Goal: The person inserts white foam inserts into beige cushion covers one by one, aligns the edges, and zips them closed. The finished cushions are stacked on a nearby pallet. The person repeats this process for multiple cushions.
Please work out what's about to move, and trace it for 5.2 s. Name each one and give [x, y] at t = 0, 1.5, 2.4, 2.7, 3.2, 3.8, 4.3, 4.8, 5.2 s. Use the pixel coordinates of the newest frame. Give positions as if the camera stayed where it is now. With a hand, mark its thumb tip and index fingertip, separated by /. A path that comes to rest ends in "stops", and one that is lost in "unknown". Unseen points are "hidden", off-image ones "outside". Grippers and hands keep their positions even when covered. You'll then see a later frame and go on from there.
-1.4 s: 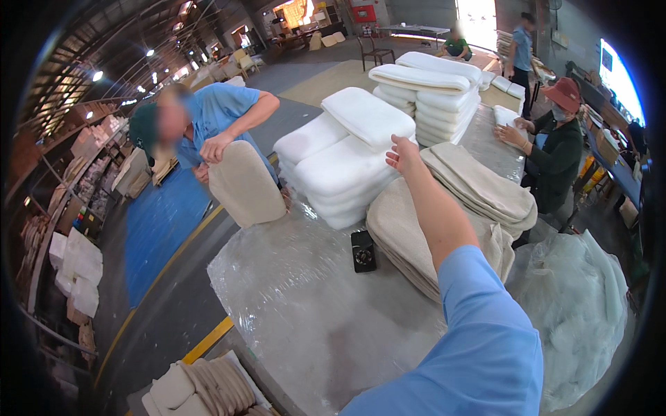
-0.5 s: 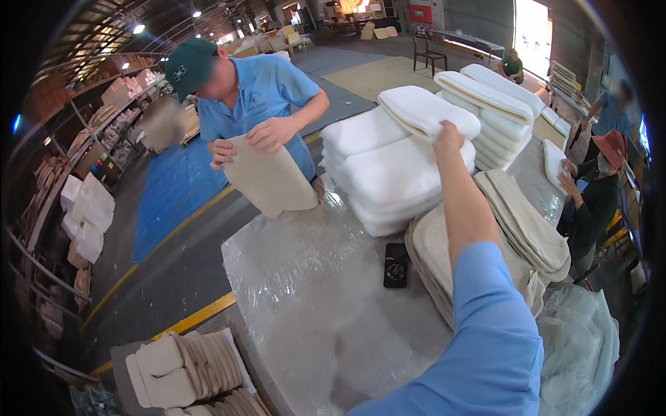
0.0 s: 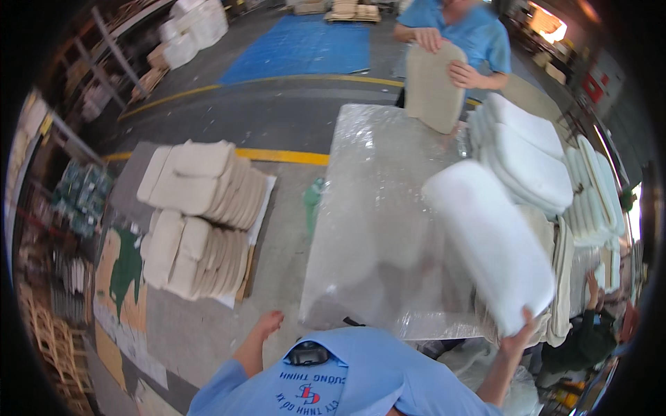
white foam insert: [491, 242] hidden [388, 279] stops
left hand: [287, 310]/[288, 311] outside outside [226, 393]/[231, 394] [186, 413]/outside outside [391, 403]/[394, 377] [408, 379]/[416, 355] [412, 407]/[421, 380]
right hand: [524, 307]/[524, 296] outside [161, 407]/[157, 399] [304, 354]/[313, 348] [370, 395]/[370, 398] [413, 359]/[412, 357] [408, 365]/[408, 363] [421, 353]/[417, 352] [413, 360]/[411, 358]

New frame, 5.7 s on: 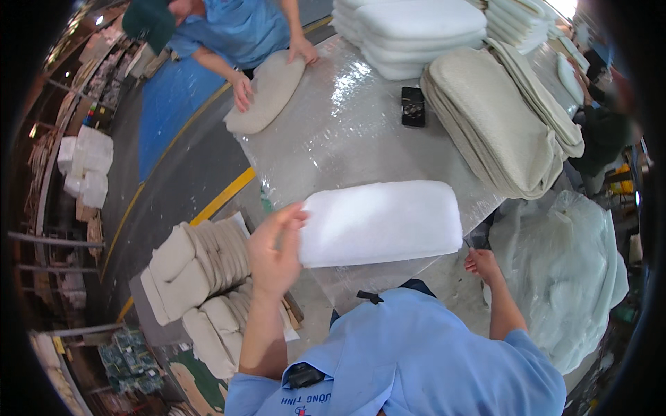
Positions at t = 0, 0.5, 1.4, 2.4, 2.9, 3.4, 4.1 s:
white foam insert: [380, 223] [379, 220] [375, 240] [360, 248] [353, 255] [363, 253] [362, 269]
beige cushion cover: [496, 114] [496, 114] [496, 114] [496, 114] [488, 111] [485, 98] [415, 120]
left hand: [294, 227]/[303, 220] [293, 202]/[302, 208] [307, 252]/[297, 213] [359, 270]/[363, 235] [356, 276]/[363, 246] [365, 277]/[372, 248] [363, 276]/[374, 245]
right hand: [467, 249]/[465, 257] [458, 183]/[453, 193] [466, 253]/[451, 247] [469, 209]/[472, 200] [461, 121]/[471, 110] [496, 92]/[493, 95] [470, 75]/[443, 76]

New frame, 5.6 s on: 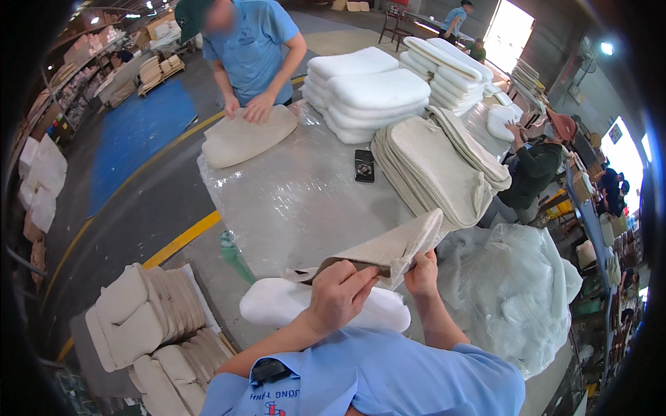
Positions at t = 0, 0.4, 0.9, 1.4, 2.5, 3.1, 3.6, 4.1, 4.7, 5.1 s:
beige cushion cover: [383, 253] [388, 244] [389, 307] [329, 300] [313, 307] [286, 300] [295, 284] [294, 285] [301, 299] [314, 302]
left hand: [371, 284]/[373, 271] [381, 285]/[381, 255] [329, 285]/[359, 277] [283, 311]/[295, 291] [274, 318]/[286, 311] [241, 300]/[253, 297] [247, 284]/[257, 284] [258, 285]/[257, 279] [269, 303]/[267, 285] [273, 300]/[277, 283]
right hand: [416, 244]/[416, 234] [427, 247]/[427, 236] [450, 320]/[448, 299] [280, 279]/[285, 287] [279, 316]/[280, 314] [253, 299]/[248, 300] [261, 281]/[261, 280] [261, 258]/[263, 260] [395, 298]/[391, 291] [407, 337]/[399, 332]

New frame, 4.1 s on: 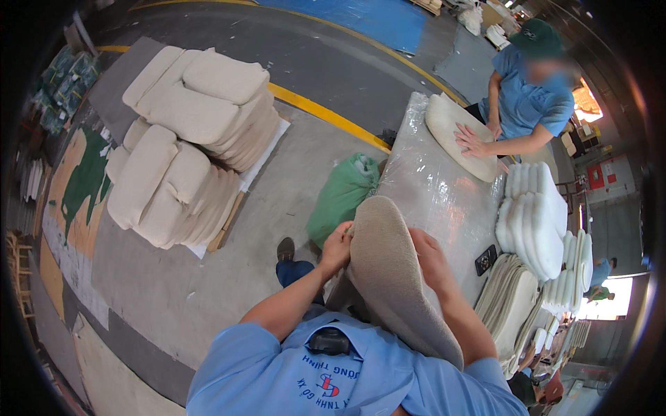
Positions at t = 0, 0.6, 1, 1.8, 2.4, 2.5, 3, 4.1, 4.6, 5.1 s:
beige cushion cover: [395, 279] [392, 300] [388, 313] [401, 349] [391, 360] [390, 357] [388, 358] [404, 341] [400, 337] [404, 345]
left hand: [353, 231]/[355, 224] [346, 254]/[361, 241] [350, 255]/[367, 249] [419, 243]/[426, 258] [399, 367]/[386, 354] [396, 366]/[378, 351] [387, 374]/[388, 371] [391, 371]/[397, 365] [394, 369]/[399, 356] [403, 370]/[405, 371]
right hand: [410, 236]/[400, 233] [442, 373]/[446, 367] [413, 401]/[416, 394] [374, 394]/[390, 393] [370, 389]/[383, 393] [372, 391]/[384, 392] [367, 378]/[398, 386] [383, 357]/[385, 361] [386, 361]/[386, 356] [392, 361]/[397, 358]

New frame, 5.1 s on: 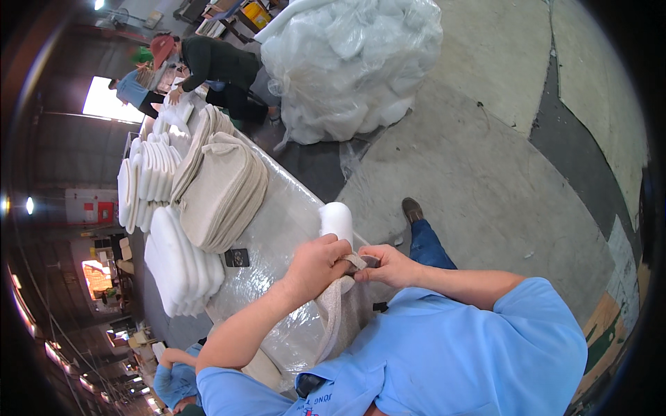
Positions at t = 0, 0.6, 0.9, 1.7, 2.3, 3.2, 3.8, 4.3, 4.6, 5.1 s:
white foam insert: [336, 224] [333, 219] [332, 214] [343, 232] [350, 230] hidden hidden hidden hidden [374, 260]
beige cushion cover: [341, 307] [330, 302] [319, 285] [320, 302] [325, 286] [370, 284] [393, 282] [390, 285] [398, 284] [382, 293]
left hand: [346, 264]/[343, 257] [341, 256]/[342, 240] [340, 228]/[344, 207] [337, 246]/[343, 241] [342, 230]/[347, 238] [378, 223]/[382, 230] [392, 221]/[390, 227] [385, 222]/[383, 227] [385, 224]/[383, 228] [348, 299]/[354, 300]
right hand: [356, 274]/[350, 271] [351, 254]/[352, 248] [340, 234]/[337, 229] [341, 249]/[339, 247] [349, 234]/[343, 236] [391, 216]/[381, 229] [393, 226]/[385, 235] [383, 230]/[378, 237] [383, 232]/[381, 241] [376, 221]/[377, 230]

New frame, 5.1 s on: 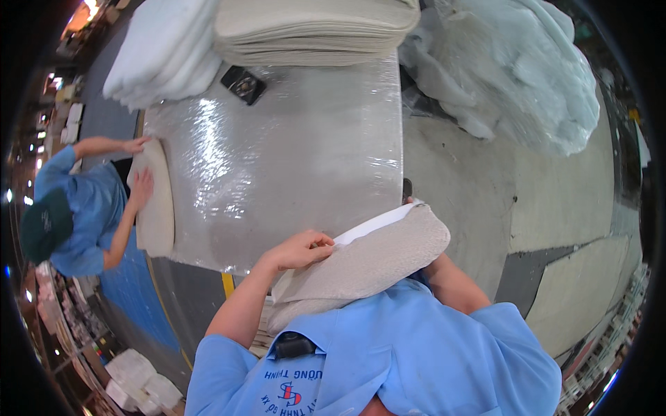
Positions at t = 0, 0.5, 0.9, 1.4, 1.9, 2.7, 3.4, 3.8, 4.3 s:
white foam insert: [373, 224] [375, 228] [405, 211] hidden hidden [250, 171] [363, 177] [417, 183] [418, 196]
beige cushion cover: [361, 265] [368, 270] [362, 258] [354, 259] [347, 259] [342, 198] [384, 231] [372, 242] [391, 247]
left hand: [332, 247]/[331, 248] [347, 253]/[343, 258] [321, 216]/[318, 220] [306, 244]/[302, 248] [287, 230]/[288, 231] [299, 217]/[285, 201] [373, 214]/[369, 212] [380, 194]/[376, 202] [393, 190]/[391, 203]
right hand: [411, 200]/[402, 206] [417, 201]/[402, 205] [412, 201]/[394, 208] [376, 214]/[391, 210] [376, 193]/[391, 191] [346, 209]/[345, 206] [396, 225]/[383, 217] [383, 243]/[375, 237] [425, 211]/[408, 209]

